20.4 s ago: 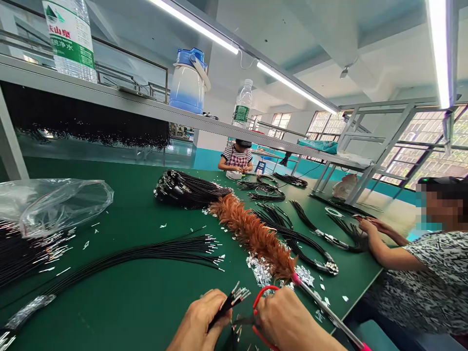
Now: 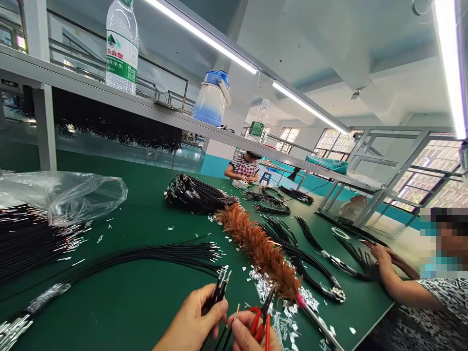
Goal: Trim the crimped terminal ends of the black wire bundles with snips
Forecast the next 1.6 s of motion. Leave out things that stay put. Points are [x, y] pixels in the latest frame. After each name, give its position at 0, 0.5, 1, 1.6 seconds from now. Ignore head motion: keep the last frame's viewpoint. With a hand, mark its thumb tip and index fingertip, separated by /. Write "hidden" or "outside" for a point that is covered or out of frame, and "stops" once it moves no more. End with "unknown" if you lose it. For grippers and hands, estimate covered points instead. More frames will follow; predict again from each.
black wire bundle with metal terminals: [218, 295] [216, 296] [225, 319] [217, 302]
left hand: [236, 300]/[228, 313] [237, 308]/[229, 315] [235, 317]/[238, 330] [233, 307]/[234, 317]

